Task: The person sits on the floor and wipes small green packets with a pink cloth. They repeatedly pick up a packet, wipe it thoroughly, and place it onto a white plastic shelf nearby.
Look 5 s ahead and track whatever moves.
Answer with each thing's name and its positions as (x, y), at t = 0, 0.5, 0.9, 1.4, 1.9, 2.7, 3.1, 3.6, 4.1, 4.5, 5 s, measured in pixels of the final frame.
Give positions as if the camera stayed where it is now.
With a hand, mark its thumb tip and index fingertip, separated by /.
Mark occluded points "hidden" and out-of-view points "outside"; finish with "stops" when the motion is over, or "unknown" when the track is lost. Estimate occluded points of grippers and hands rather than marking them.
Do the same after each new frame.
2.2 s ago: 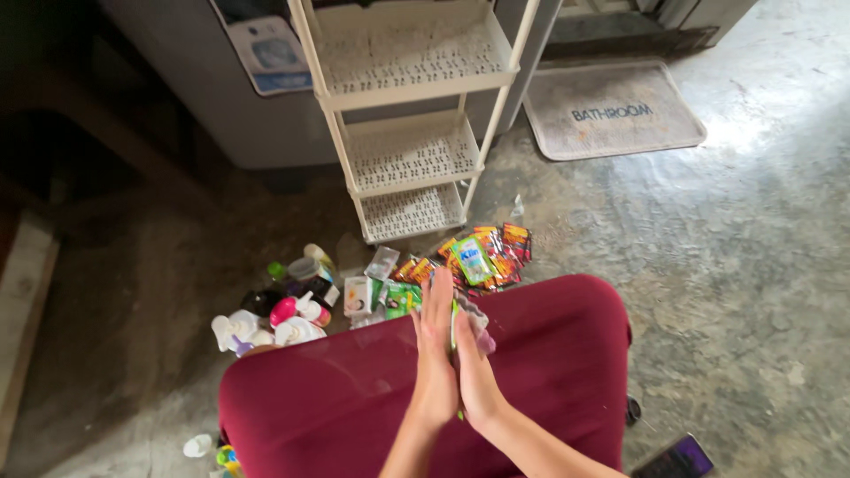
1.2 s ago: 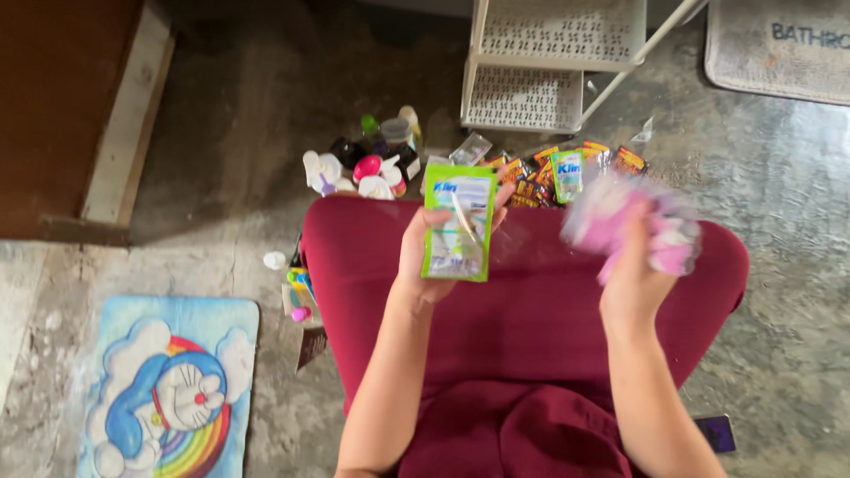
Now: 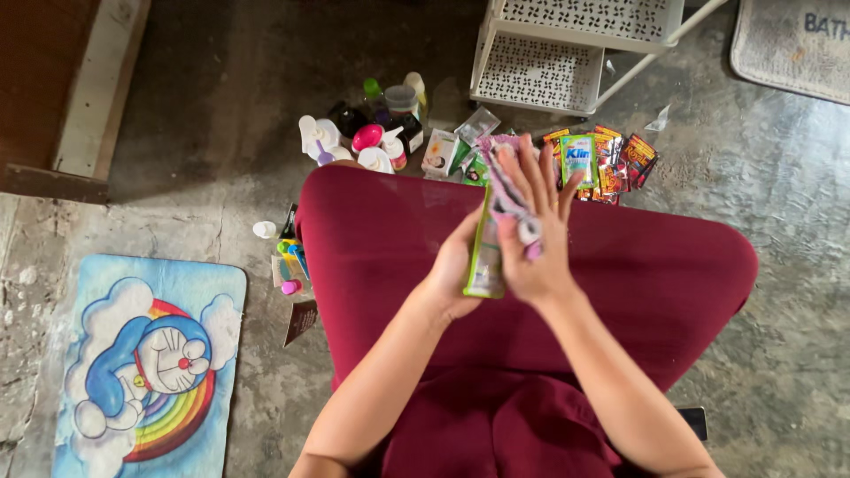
pink cloth: (509, 193) (506, 229) (529, 220) (564, 225) (811, 1) (728, 65) (691, 74) (550, 172) (532, 228) (548, 194) (624, 154)
green Klin packet: (486, 250) (469, 239) (499, 243) (541, 187) outside hidden hidden hidden hidden hidden hidden
green Klin packet: hidden hidden hidden hidden hidden (521, 207) (521, 207) (521, 207) (508, 220) (520, 173) (596, 132)
left hand: (480, 211)/(517, 201) (473, 198)/(514, 182) (491, 216)/(502, 175) (551, 205)/(486, 138) outside unknown
right hand: (502, 215)/(503, 157) (482, 258)/(495, 201) (518, 239)/(522, 192) (534, 221)/(531, 201) outside (766, 26)/(735, 35) (722, 36)/(696, 59) (548, 161)/(556, 171) (520, 212)/(530, 216) (548, 184)/(557, 184) (644, 116)/(627, 114)

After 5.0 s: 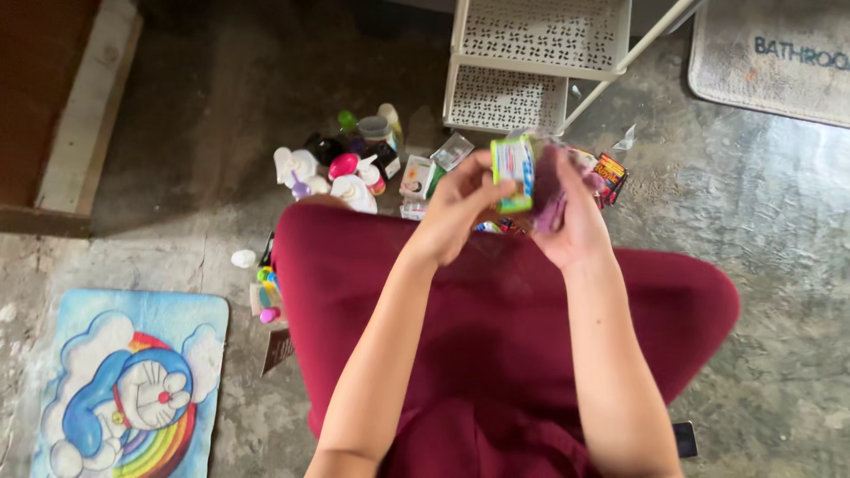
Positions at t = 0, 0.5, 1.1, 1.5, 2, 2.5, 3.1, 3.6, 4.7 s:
pink cloth: (550, 189) (527, 229) (465, 241) (468, 233) (436, 296) (421, 284) (432, 275) (397, 321) (522, 244)
green Klin packet: (513, 174) (464, 249) (442, 278) (453, 286) (432, 288) (443, 245) (428, 290) (411, 246) (458, 249)
left hand: (502, 184)/(508, 162) (397, 206)/(476, 193) (376, 233)/(460, 214) (387, 242)/(471, 229) (408, 274)/(442, 251) (383, 270)/(446, 245) (386, 265)/(452, 249) (348, 247)/(409, 214) (369, 240)/(426, 220)
right hand: (562, 155)/(550, 154) (513, 226)/(518, 197) (456, 264)/(443, 222) (459, 256)/(462, 206) (428, 344)/(419, 289) (416, 324)/(406, 267) (423, 315)/(434, 253) (394, 368)/(385, 308) (482, 249)/(498, 237)

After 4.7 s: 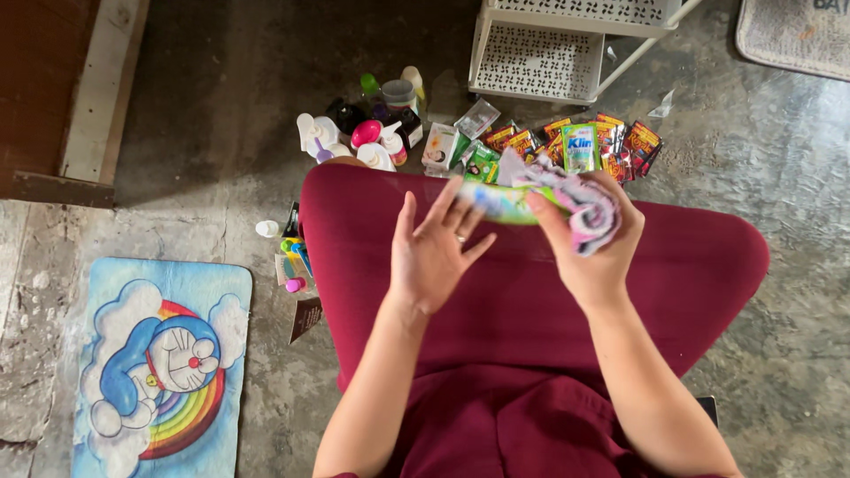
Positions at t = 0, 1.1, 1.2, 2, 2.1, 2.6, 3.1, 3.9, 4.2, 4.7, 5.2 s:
pink cloth: (574, 199) (468, 278) (466, 272) (456, 252) (492, 211) (487, 213) (485, 209) (472, 203) (490, 197) (513, 236) (491, 204)
green Klin packet: (505, 203) (444, 199) (470, 190) (482, 185) (471, 244) (470, 265) (476, 273) (464, 267) (475, 255) (474, 250) (488, 264)
left hand: (407, 194)/(464, 176) (357, 189)/(445, 158) (383, 189)/(471, 164) (404, 195)/(493, 190) (407, 213)/(483, 193) (427, 215)/(494, 202) (446, 226)/(500, 225) (433, 221)/(491, 215) (454, 234)/(495, 214) (437, 225)/(490, 208) (466, 246)/(508, 233)
right hand: (529, 204)/(546, 192) (470, 307)/(459, 256) (469, 300)/(454, 252) (456, 287)/(451, 236) (470, 252)/(479, 193) (482, 258)/(492, 195) (487, 229)/(481, 182) (471, 235)/(473, 184) (503, 190)/(495, 186) (518, 262)/(511, 205) (518, 179)/(508, 201)

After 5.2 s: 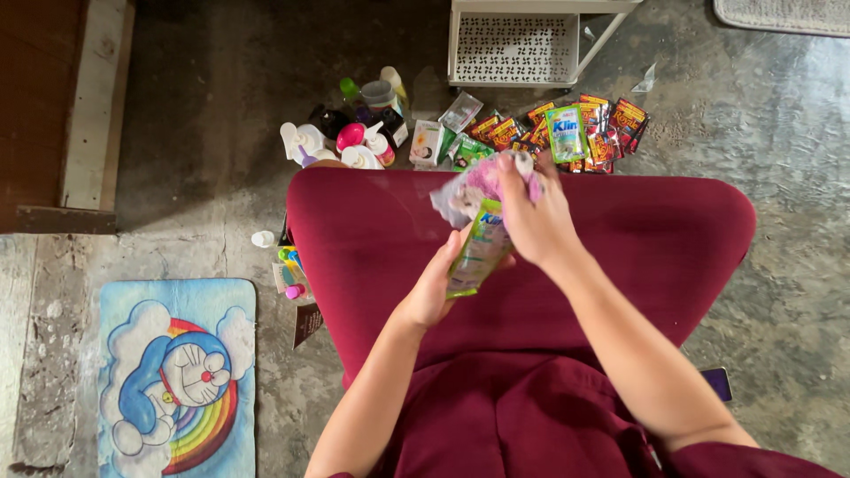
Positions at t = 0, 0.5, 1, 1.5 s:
pink cloth: (478, 189) (519, 191) stops
left hand: (455, 232)/(498, 216) (434, 216)/(495, 209) (461, 232)/(498, 231) (469, 235)/(497, 231)
right hand: (502, 161)/(496, 184) (540, 184)/(514, 189) (524, 173)/(507, 206) (507, 180)/(513, 196)

